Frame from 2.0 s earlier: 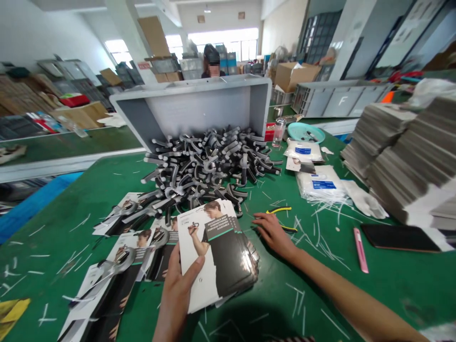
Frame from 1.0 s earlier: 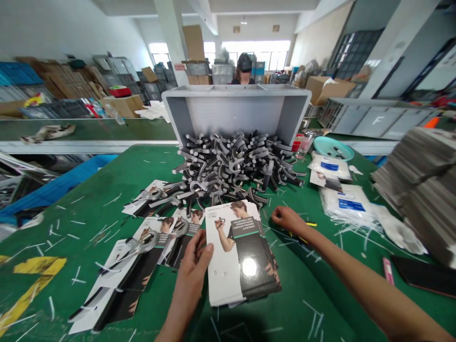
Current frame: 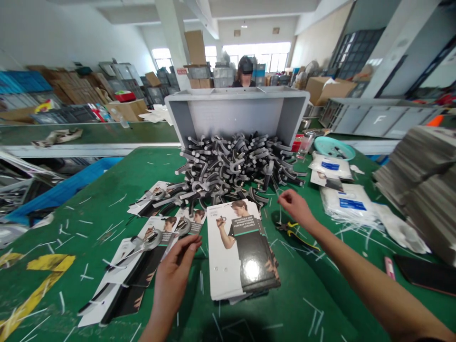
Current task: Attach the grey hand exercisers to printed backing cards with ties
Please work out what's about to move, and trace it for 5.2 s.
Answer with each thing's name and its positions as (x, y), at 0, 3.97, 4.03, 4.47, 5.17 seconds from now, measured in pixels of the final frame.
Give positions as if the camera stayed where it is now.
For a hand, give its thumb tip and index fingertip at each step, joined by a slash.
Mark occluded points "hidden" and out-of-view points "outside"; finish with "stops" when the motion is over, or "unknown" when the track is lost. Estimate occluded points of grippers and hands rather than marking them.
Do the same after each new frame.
printed backing card: (239, 248) (206, 249) (204, 250) (212, 246) (219, 241)
white zip tie: (276, 192) (197, 243) (195, 241) (214, 238) hidden
left hand: (197, 245)/(199, 237) (187, 244)/(194, 238) (179, 248)/(189, 240) (197, 255)/(195, 242) (189, 258)/(186, 243)
right hand: (276, 202)/(275, 205) (200, 245)/(200, 247) (199, 242)/(200, 245) (280, 218)/(277, 215) (329, 226)/(331, 226)

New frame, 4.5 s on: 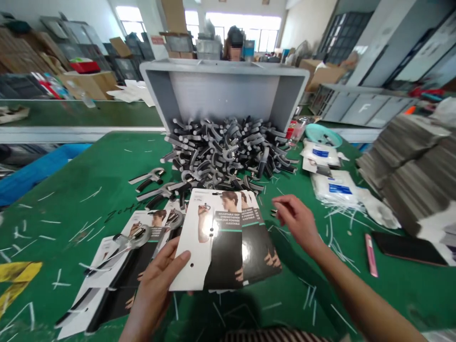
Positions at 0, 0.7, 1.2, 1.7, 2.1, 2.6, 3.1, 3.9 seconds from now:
white zip tie: hidden (323, 203) (203, 241) (215, 199) (199, 207) (194, 217) hidden hidden
left hand: (195, 252)/(191, 237) (187, 255)/(181, 239) (187, 259)/(194, 250) (171, 242)/(165, 231) (171, 236)/(184, 228) (194, 242)/(191, 239) (191, 255)/(196, 253) (167, 241)/(178, 233)
right hand: (279, 207)/(275, 204) (325, 212)/(326, 212) (209, 245)/(207, 238) (211, 210)/(213, 211) (196, 213)/(198, 216) (196, 221)/(194, 222) (196, 224)/(196, 226) (195, 241)/(193, 240)

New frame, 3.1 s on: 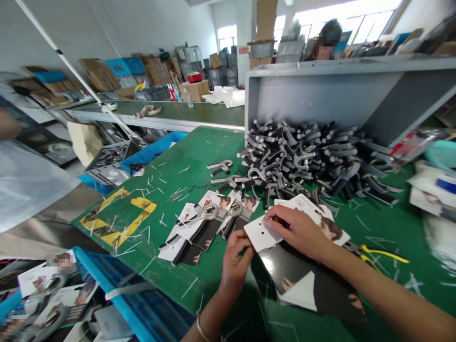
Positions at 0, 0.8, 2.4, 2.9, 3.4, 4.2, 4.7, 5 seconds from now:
printed backing card: (279, 249) (281, 251) (335, 260) stops
grey hand exerciser: hidden hidden hidden outside (322, 243) (325, 265) stops
left hand: (254, 247)/(259, 248) (241, 225)/(248, 223) (268, 250)/(267, 242) (253, 231)/(254, 221) (298, 234)/(301, 223) (318, 236)/(319, 236) (318, 238)/(320, 237) (321, 243)/(323, 244)
right hand: (269, 221)/(267, 223) (266, 237)/(263, 235) (309, 200)/(303, 198) outside (341, 256)/(347, 269) (325, 244)/(324, 252) (321, 251)/(320, 261) (323, 247)/(319, 255)

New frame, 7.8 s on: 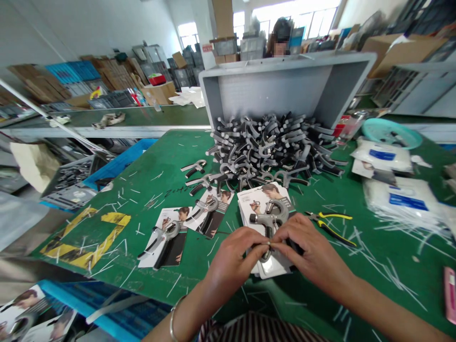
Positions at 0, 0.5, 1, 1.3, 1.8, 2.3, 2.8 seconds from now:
printed backing card: (269, 228) (268, 226) (270, 224) (271, 226) (266, 228) (260, 208) (264, 210)
grey hand exerciser: (271, 223) (271, 220) (272, 222) (270, 224) (261, 228) (259, 213) (267, 215)
yellow and black cutting pliers: (328, 223) (328, 223) (328, 223) (328, 223) (326, 216) (302, 238) (317, 242)
white zip tie: (269, 244) (265, 247) (267, 247) (267, 250) (260, 246) (254, 232) (265, 236)
left hand: (266, 248)/(270, 247) (264, 246)/(263, 256) (267, 259)/(267, 238) (252, 252)/(254, 240) (252, 230)/(247, 217) (250, 217)/(242, 195) (258, 221)/(251, 194)
right hand: (272, 244)/(275, 248) (270, 248)/(269, 248) (273, 249)/(275, 252) (291, 253)/(287, 256) (329, 224)/(328, 221) (319, 255)/(289, 245) (324, 252)/(310, 255)

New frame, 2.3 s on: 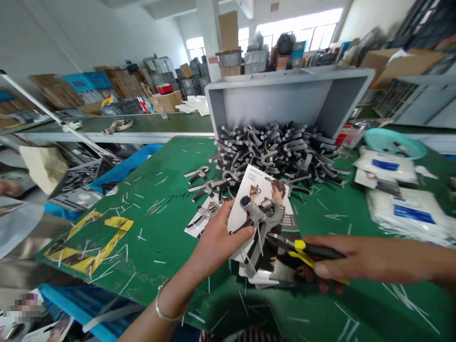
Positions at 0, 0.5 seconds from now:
yellow and black cutting pliers: (305, 252) (319, 257)
white zip tie: (256, 243) (267, 248)
right hand: (322, 271)/(291, 258) (327, 267)/(313, 269)

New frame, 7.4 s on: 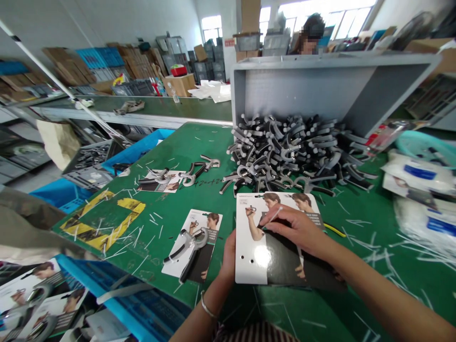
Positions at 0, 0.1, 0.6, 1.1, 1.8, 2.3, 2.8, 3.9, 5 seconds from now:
printed backing card: (271, 238) (271, 239) (270, 240) (270, 239) (271, 239) (277, 240) (274, 236) (291, 230) (273, 238)
white zip tie: (271, 218) (269, 221) (261, 230) (261, 227) (262, 227) (273, 228) (274, 230) hidden hidden
left hand: (247, 231)/(253, 232) (250, 244)/(250, 239) (244, 241)/(249, 240) (250, 230)/(259, 234) (247, 250)/(250, 248) (263, 246)/(267, 243) (261, 231)/(257, 218) (276, 233)/(265, 221) (253, 215)/(257, 212)
right hand: (268, 225)/(263, 227) (268, 225)/(262, 227) (265, 228)/(262, 230) (264, 225)/(266, 229) (263, 225)/(265, 227) (284, 224)/(274, 228) (281, 238)/(276, 230) unknown

